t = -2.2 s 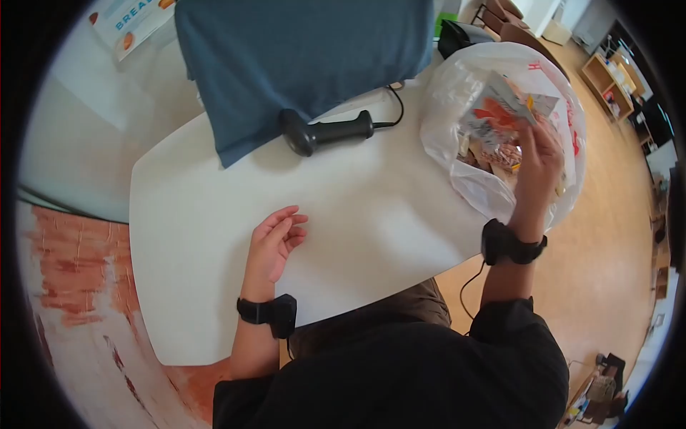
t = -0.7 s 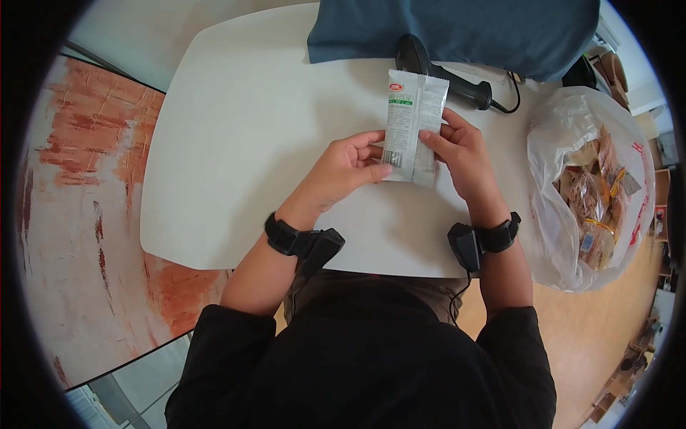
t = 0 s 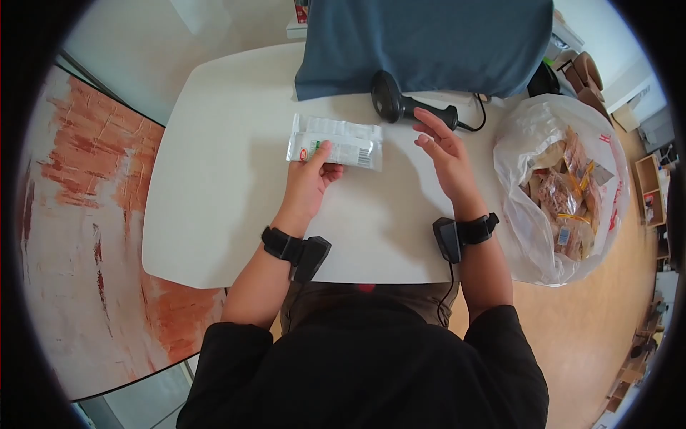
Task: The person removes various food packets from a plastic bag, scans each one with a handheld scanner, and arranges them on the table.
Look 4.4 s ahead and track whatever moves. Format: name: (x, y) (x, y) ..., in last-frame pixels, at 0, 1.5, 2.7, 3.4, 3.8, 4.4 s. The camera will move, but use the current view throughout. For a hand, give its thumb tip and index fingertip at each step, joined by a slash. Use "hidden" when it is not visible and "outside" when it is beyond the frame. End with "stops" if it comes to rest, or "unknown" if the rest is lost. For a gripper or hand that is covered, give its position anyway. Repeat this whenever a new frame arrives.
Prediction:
silver-white snack packet: (336, 143) (323, 109) (330, 121) (321, 116) (268, 144) (205, 117)
black handheld barcode scanner: (407, 105) (409, 151) (410, 148) (419, 122) (420, 128) (420, 128)
left hand: (327, 143)/(331, 142) (320, 122)/(321, 117) (329, 131)/(330, 123) (322, 119)/(323, 114) (255, 135)/(272, 135) (198, 118)/(211, 117)
right hand: (419, 138)/(414, 115) (413, 157)/(410, 142) (417, 157)/(411, 141) (430, 133)/(428, 99) (447, 146)/(449, 117) (426, 160)/(410, 150)

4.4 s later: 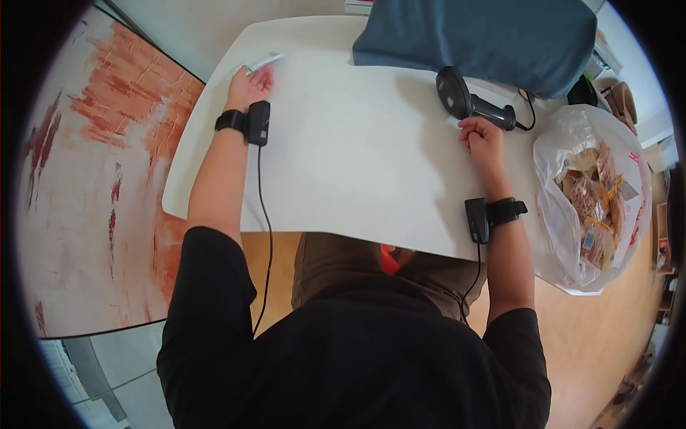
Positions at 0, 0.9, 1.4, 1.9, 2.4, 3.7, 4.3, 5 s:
silver-white snack packet: (260, 63) (241, 43) stops
purple-topped bag of nuts: (586, 198) (586, 198) (586, 198) (586, 198) (581, 195) (507, 122) (438, 118) (387, 98)
left hand: (250, 66)/(263, 68) (248, 56)/(233, 56) (250, 69)/(237, 62) (280, 109)/(273, 100) (422, 147)/(425, 144) (412, 124)/(420, 125) (403, 119)/(405, 111) (390, 120)/(395, 98)
right hand: (472, 138)/(459, 126) (471, 138)/(457, 128) (471, 138)/(459, 129) (471, 137)/(458, 127) (586, 201)/(593, 184) (526, 119)/(520, 114) (454, 105)/(442, 105) (489, 127)/(480, 82)

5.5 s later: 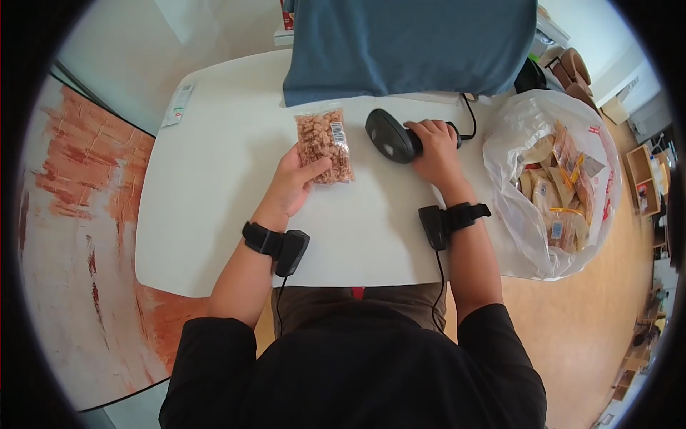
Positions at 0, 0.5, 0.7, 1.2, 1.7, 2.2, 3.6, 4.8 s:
black handheld barcode scanner: (405, 136) (393, 153) (391, 154) (385, 158) (388, 148) (416, 133) stops
purple-topped bag of nuts: (325, 146) (306, 134) (306, 134) (309, 138) (309, 137) (267, 144) (206, 78) (201, 83)
left hand: (329, 162)/(329, 137) (316, 158)/(312, 137) (316, 158)/(314, 138) (318, 158)/(317, 138) (317, 160)/(315, 143) (266, 157)/(253, 120) (205, 87)/(201, 77) (335, 158)/(344, 150)
right hand: (420, 148)/(409, 126) (397, 156)/(394, 140) (394, 156)/(392, 140) (390, 156)/(388, 141) (395, 153)/(388, 122) (432, 143)/(423, 113) (422, 137)/(418, 114) (574, 181)/(582, 165)

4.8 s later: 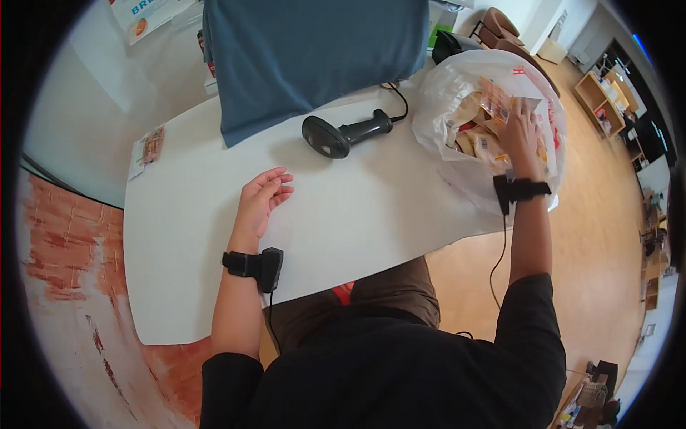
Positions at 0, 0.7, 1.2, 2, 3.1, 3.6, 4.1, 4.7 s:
black handheld barcode scanner: (343, 134) (343, 134) (343, 134) (340, 135) (317, 152) (317, 152) (320, 148) (350, 129)
yellow-edged clear snack packet: (495, 153) (390, 113) (285, 176) (232, 148) (260, 144) (259, 143) (256, 143) (228, 173)
left hand: (276, 179)/(284, 171) (273, 175)/(280, 168) (249, 178)/(251, 163) (250, 166)/(235, 156) (263, 175)/(243, 151) (263, 175)/(245, 154) (263, 174)/(243, 155) (224, 183)/(211, 177)
right hand: (510, 124)/(513, 107) (427, 94)/(419, 87) (309, 155)/(292, 166) (361, 141)/(339, 121) (323, 155)/(316, 138) (322, 156)/(316, 140) (327, 152)/(320, 136) (370, 137)/(350, 110)

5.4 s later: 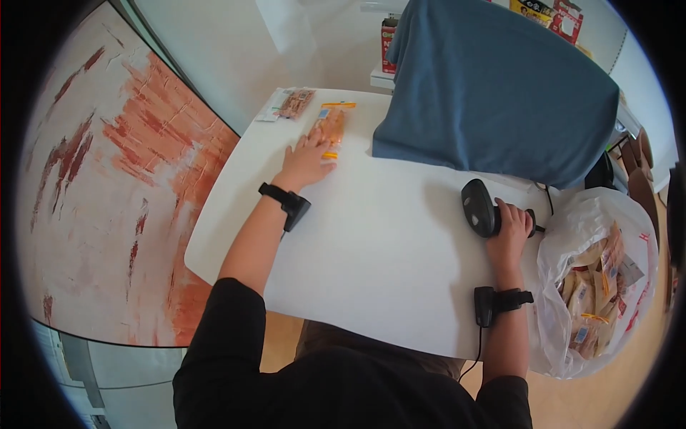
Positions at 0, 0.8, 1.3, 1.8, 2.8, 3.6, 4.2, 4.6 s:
black handheld barcode scanner: (493, 213) (492, 210) (496, 210) (497, 209) (497, 209) (469, 237) (463, 244) (461, 246)
yellow-edged clear snack packet: (330, 128) (323, 103) stops
yellow-edged packet with orange snack: hidden hidden (613, 263) (614, 252) (405, 257) (386, 199) (388, 207) (388, 207)
left hand: (329, 166)/(327, 143) (311, 138)/(321, 110) (411, 237)/(424, 226) (404, 221)/(413, 218) (411, 237)/(421, 229) (390, 202)/(383, 181) stops
right hand: (501, 229)/(499, 200) (501, 226)/(499, 198) (509, 225)/(511, 200) (604, 266)/(623, 249) (398, 299)/(384, 284) (480, 239)/(475, 226) (469, 242)/(468, 234) (466, 244)/(466, 235)

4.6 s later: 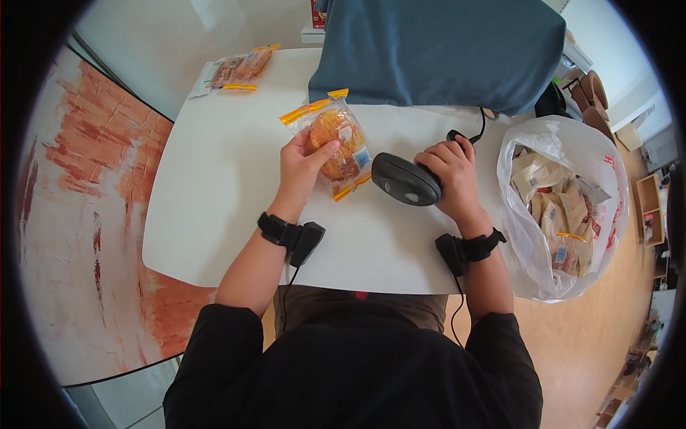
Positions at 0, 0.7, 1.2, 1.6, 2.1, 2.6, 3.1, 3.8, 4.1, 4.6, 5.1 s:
black handheld barcode scanner: (417, 175) (416, 176) (446, 155) (454, 150) (454, 148) (453, 143) (460, 138) (491, 152) stops
yellow-edged packet with orange snack: (332, 145) (334, 145) (336, 166) (315, 155) (283, 109) (287, 63) (283, 68) stops
yellow-edged packet with brown snack: (570, 254) (570, 254) (570, 254) (570, 254) (570, 254) (570, 254) (570, 254) (570, 254) (564, 253) (604, 198) (380, 143)
left hand: (336, 142)/(328, 124) (336, 146)/(329, 127) (336, 152)/(334, 143) (292, 143)/(276, 124) (290, 144)/(298, 133) (282, 87)/(289, 82) (337, 130)/(344, 123) (347, 167)/(355, 162) (346, 167)/(354, 163) (345, 167)/(353, 163) (361, 178)/(363, 169)
right hand: (423, 172)/(421, 162) (423, 172)/(420, 162) (450, 162)/(448, 148) (465, 162)/(464, 130) (463, 161)/(459, 134) (462, 156)/(458, 131) (472, 156)/(478, 128) (578, 244)/(588, 233) (578, 242)/(584, 236) (634, 193)/(630, 184) (430, 117)/(421, 111)

